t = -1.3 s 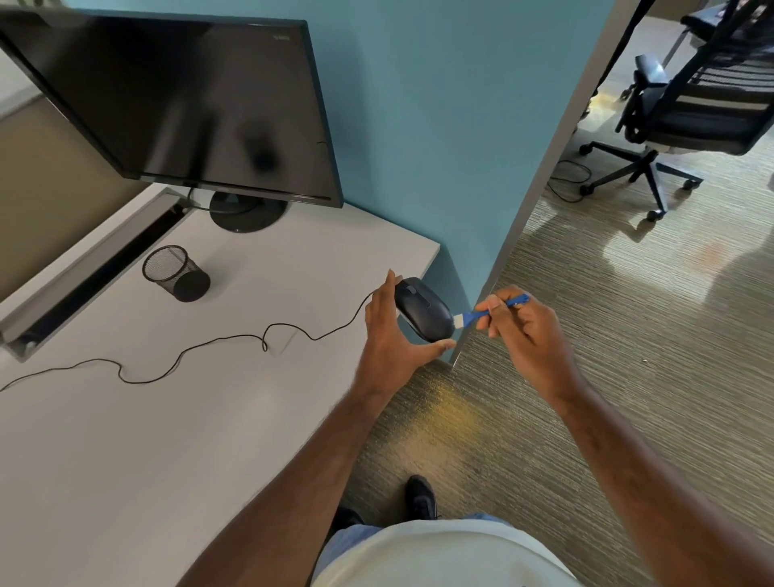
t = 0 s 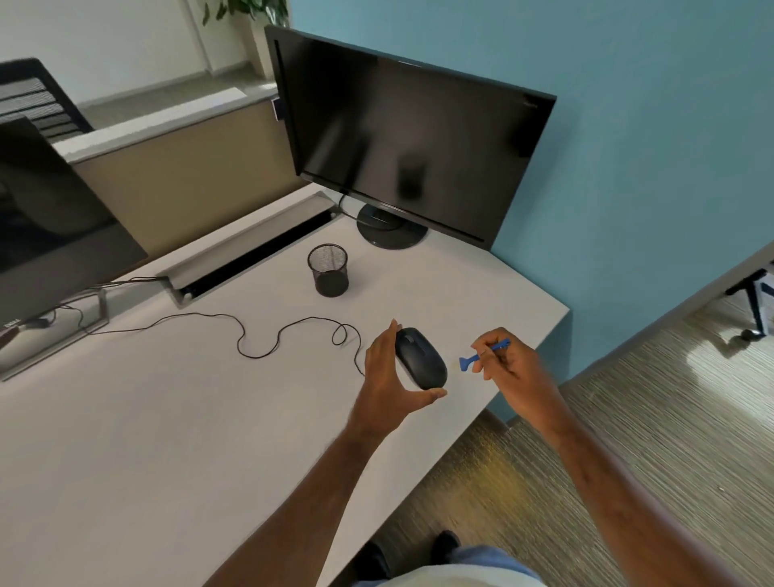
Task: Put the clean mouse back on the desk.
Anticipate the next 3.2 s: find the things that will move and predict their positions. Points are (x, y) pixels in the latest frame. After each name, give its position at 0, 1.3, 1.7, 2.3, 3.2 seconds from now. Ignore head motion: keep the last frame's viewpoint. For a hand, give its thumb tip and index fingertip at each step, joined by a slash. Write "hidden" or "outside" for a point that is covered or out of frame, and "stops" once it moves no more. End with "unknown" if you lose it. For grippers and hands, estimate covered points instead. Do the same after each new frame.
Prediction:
black wired mouse: (421, 358) (421, 339) stops
small blue brush: (481, 356) (466, 279) (464, 278) (440, 267) (339, 241)
left hand: (445, 396)/(396, 329) (447, 356)/(401, 318) (448, 352)/(402, 318) (443, 349)/(396, 313) (284, 372)/(257, 364)
right hand: (481, 348)/(475, 352) (467, 277)/(465, 279) (464, 276)/(462, 278) (437, 265)/(438, 263) (340, 238)/(343, 240)

